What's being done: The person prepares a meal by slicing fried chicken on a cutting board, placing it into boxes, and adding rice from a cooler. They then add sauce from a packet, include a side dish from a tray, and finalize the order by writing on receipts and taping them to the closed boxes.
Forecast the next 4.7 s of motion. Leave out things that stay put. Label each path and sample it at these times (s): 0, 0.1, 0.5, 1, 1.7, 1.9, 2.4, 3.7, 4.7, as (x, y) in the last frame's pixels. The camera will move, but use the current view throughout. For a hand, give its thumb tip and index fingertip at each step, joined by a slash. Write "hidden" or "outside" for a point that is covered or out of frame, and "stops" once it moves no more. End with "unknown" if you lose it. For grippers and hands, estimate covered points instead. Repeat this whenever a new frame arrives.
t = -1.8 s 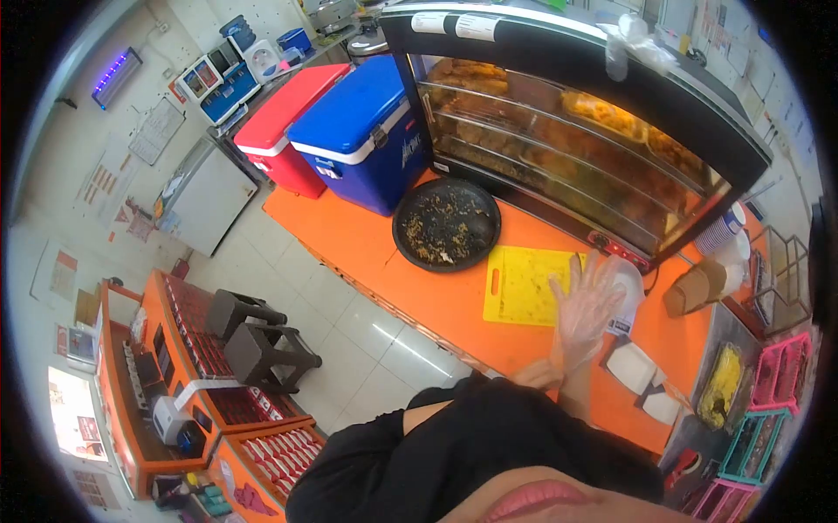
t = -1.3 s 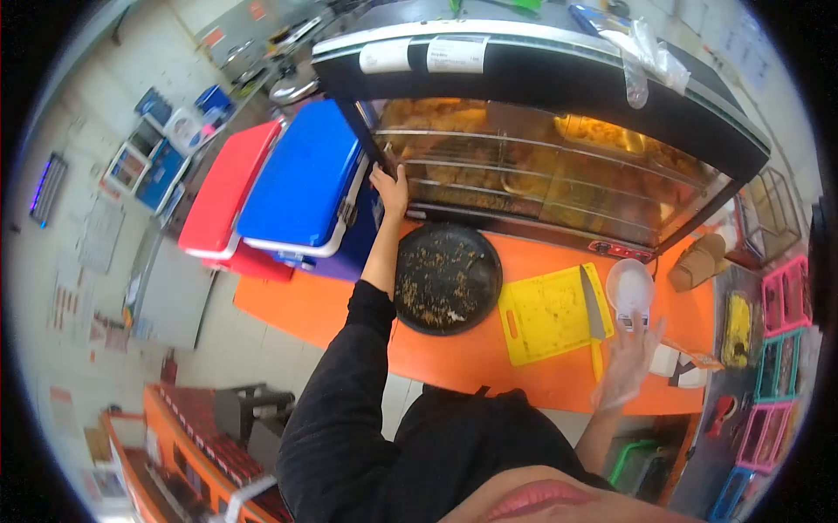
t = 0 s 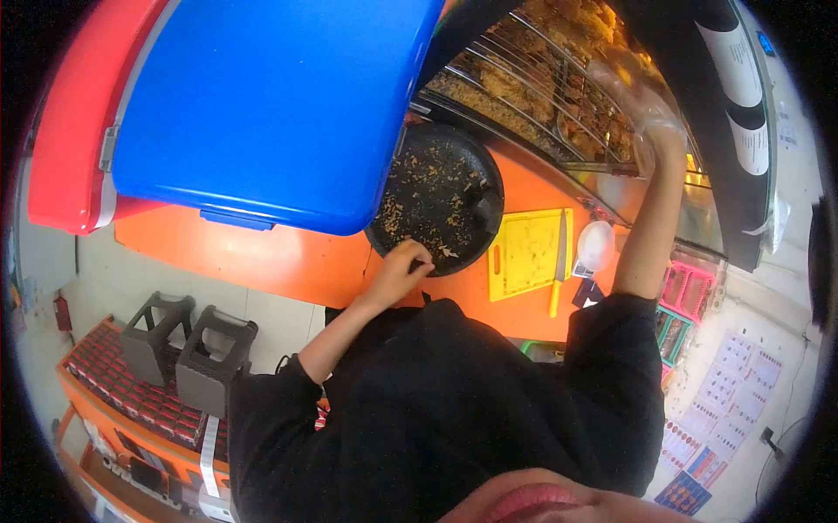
yellow-handled knife: (559, 261) (559, 261) (559, 261) (559, 261) (559, 261) (559, 261) (559, 261) (559, 261) (521, 271)
fried chicken cutlet: hidden hidden (628, 70) (544, 259) (530, 253) stops
fried chicken cutlet: hidden hidden hidden hidden hidden (590, 36) (676, 144) (537, 266) (541, 271)
left hand: (432, 264)/(427, 260) (425, 255)/(420, 251) (430, 247)/(424, 244) (422, 254)/(419, 253) (391, 254)/(390, 251) (369, 251)/(369, 248) (408, 257)/(409, 256) (505, 300)/(513, 276) (557, 230)/(563, 214)
right hand: (613, 60)/(615, 53) (615, 64)/(618, 59) (616, 91)/(624, 80) (528, 249)/(541, 243) (579, 39)/(581, 22) (600, 57)/(598, 35) (664, 156)/(681, 156) (544, 268)/(548, 256) (525, 287)/(523, 276)

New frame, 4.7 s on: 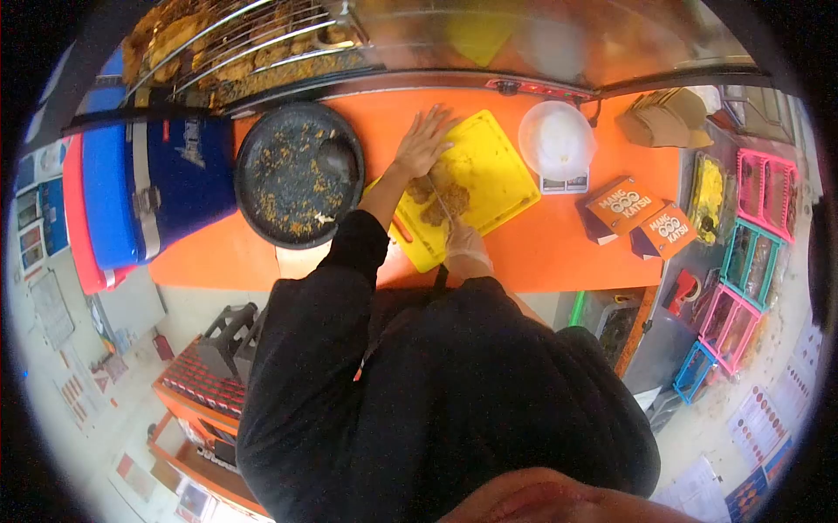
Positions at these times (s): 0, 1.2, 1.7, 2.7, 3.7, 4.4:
yellow-handled knife: (445, 209) (466, 206) (454, 209) (441, 218) (428, 223) (509, 191)
left hand: (454, 143)/(458, 118) (483, 136)/(484, 111) (475, 141)/(476, 110) (452, 151)/(452, 130) (440, 150)/(443, 128) (331, 258)/(329, 233)
right hand: (451, 229)/(454, 215) (471, 225)/(471, 215) (460, 237)/(461, 222) (446, 235)/(447, 225) (433, 236)/(435, 227) (460, 207)/(486, 187)

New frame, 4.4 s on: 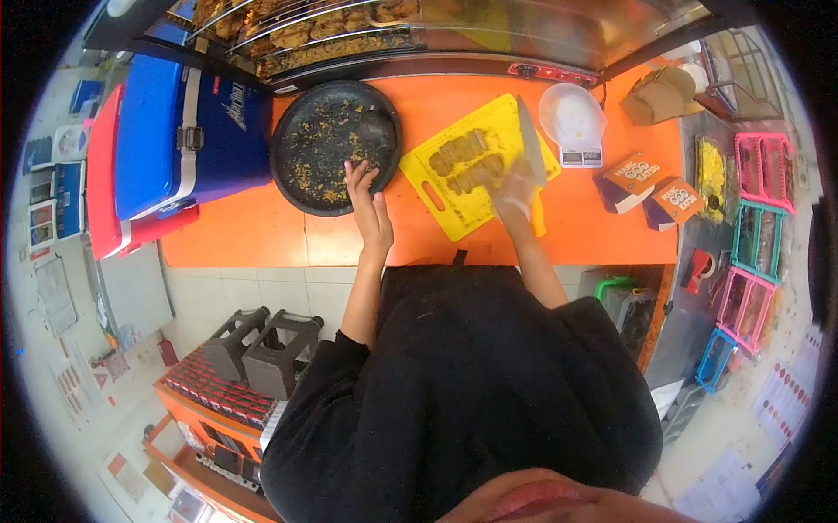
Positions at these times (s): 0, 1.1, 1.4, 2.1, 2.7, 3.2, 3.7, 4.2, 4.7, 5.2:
fried chicken cutlet: (458, 152) (458, 152) (458, 152) (458, 152) (458, 150) (515, 202) (645, 267) (693, 197) (689, 143) hidden
fried chicken cutlet: (477, 174) (616, 215) (651, 229) (640, 200) (632, 195) stops
orange and purple takeout box: (673, 204) (673, 204) (673, 204) (673, 204) (673, 204) (673, 204) (673, 204) (673, 204) (673, 204) (672, 156)
sliding glass warmer door: (511, 29) (511, 29) (511, 29) (511, 29) (511, 29) outside (310, 2) (308, 10) stops
left hand: (381, 186)/(379, 167) (575, 230)/(574, 225) (621, 227)/(617, 216) (596, 221)/(597, 205) (446, 266)/(442, 254) (408, 42)/(418, 17) (371, 102)/(365, 92) (461, 289)/(455, 283) (486, 322)/(484, 315) (496, 323)/(491, 318)
right hand: (491, 173)/(514, 154) (640, 207)/(631, 200) (672, 221)/(662, 214) (636, 196)/(638, 196) (444, 155)/(449, 131) (510, 186)/(509, 175) (650, 259)/(646, 259) (686, 193)/(685, 191) (695, 163)/(690, 151) (665, 165)/(661, 155)

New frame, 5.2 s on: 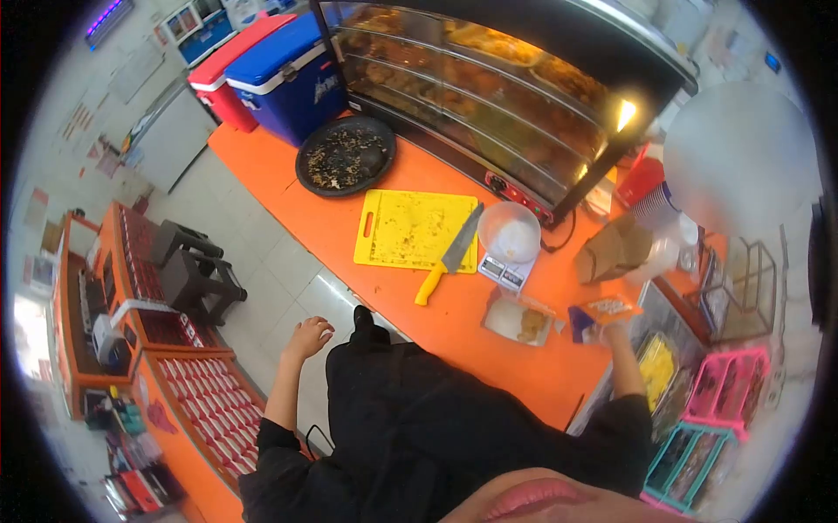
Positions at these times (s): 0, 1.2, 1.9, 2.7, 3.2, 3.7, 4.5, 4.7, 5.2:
orange and purple takeout box: (601, 318) (580, 344) stops
blue cooler lid: (278, 48) (278, 48) (278, 48) (265, 30) (239, 18) (277, 18) (292, 46) stops
rice ball in printed wrapper: hidden hidden hidden hidden (364, 77) (236, 62) (578, 356) hidden hidden
left hand: (330, 333)/(331, 328) (257, 295)/(259, 293) (219, 63)/(218, 60) (219, 52)/(223, 24) (204, 23)/(199, 14) (225, 37)/(228, 24) (287, 87)/(293, 73) (288, 86)/(295, 70) (249, 63)/(253, 53)
right hand: (595, 334)/(596, 326) (574, 350)/(590, 351) (294, 115)/(302, 116) outside/(248, 2) (363, 69)/(371, 70) (226, 71)/(236, 61) (579, 358)/(592, 359) (578, 343)/(571, 346) (570, 346)/(580, 358)

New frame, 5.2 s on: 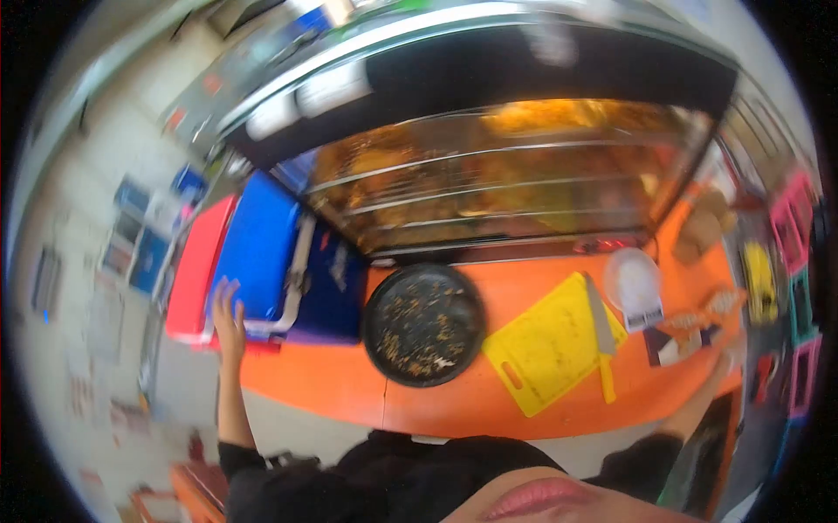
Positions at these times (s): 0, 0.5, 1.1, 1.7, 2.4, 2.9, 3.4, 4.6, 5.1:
red cooler lid: (199, 268) (223, 272) (179, 252) (192, 255) (194, 279) stops
white rice ball: hidden hidden hidden (236, 271) (152, 322) outside (651, 433) (671, 339) (671, 339)
white paper receipt: (271, 116) (271, 116) (271, 116) (271, 116) (271, 116) (271, 116) (530, 343) (794, 288) (794, 284)
black serving scoop: (767, 300) (767, 300) (767, 300) (767, 300) (767, 300) (767, 300) (767, 300) (767, 300) (758, 280)
left hand: (240, 300)/(231, 282) (173, 291)/(177, 299) (170, 275)/(178, 269) (227, 275)/(232, 253) (157, 335)/(133, 306) (274, 112)/(255, 122) (510, 334)/(467, 262) (791, 310)/(786, 280) (794, 303)/(788, 275)
right hand: (722, 321)/(730, 320) (254, 296)/(262, 278) (133, 302)/(114, 282) (140, 298)/(119, 281) (155, 336)/(161, 306) outside (656, 433)/(663, 430) (772, 302)/(771, 295) (758, 283)/(758, 267)

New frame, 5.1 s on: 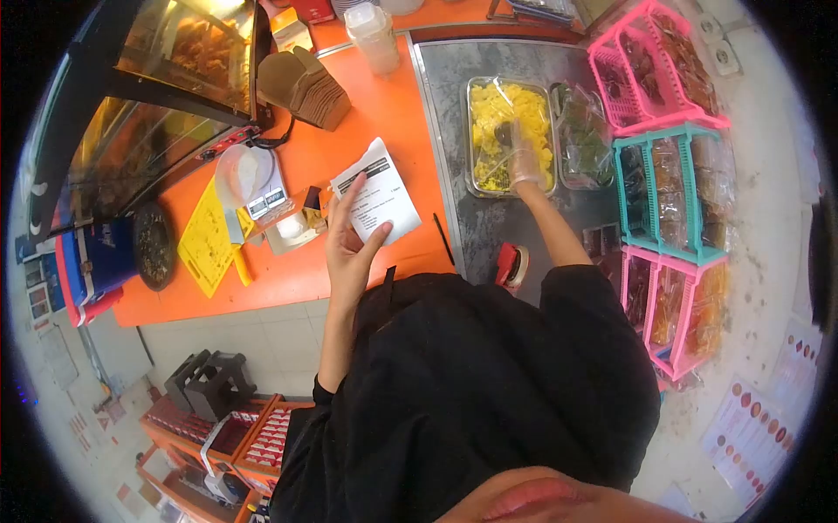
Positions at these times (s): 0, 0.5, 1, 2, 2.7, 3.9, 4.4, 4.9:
white paper receipt: (376, 194) (351, 206) (212, 281) (279, 264) stops
white paper receipt: hidden hidden hidden hidden hidden hidden (142, 241) (330, 259)
black serving scoop: (505, 135) (494, 156) (481, 195) (345, 262) (498, 142) hidden (354, 209) (355, 188)
left hand: (394, 225)/(364, 172) (372, 232)/(338, 187) (233, 289)/(200, 271) (285, 271)/(270, 254) (276, 280)/(254, 276) (33, 230)/(35, 232) (140, 241)/(128, 231) (329, 272)/(326, 247)
right hand: (508, 139)/(507, 117) (490, 175)/(497, 152) (453, 176)/(458, 180) (347, 258)/(345, 267) (503, 149)/(503, 123) (493, 203)/(489, 192) (339, 212)/(364, 200) (342, 193)/(363, 179)

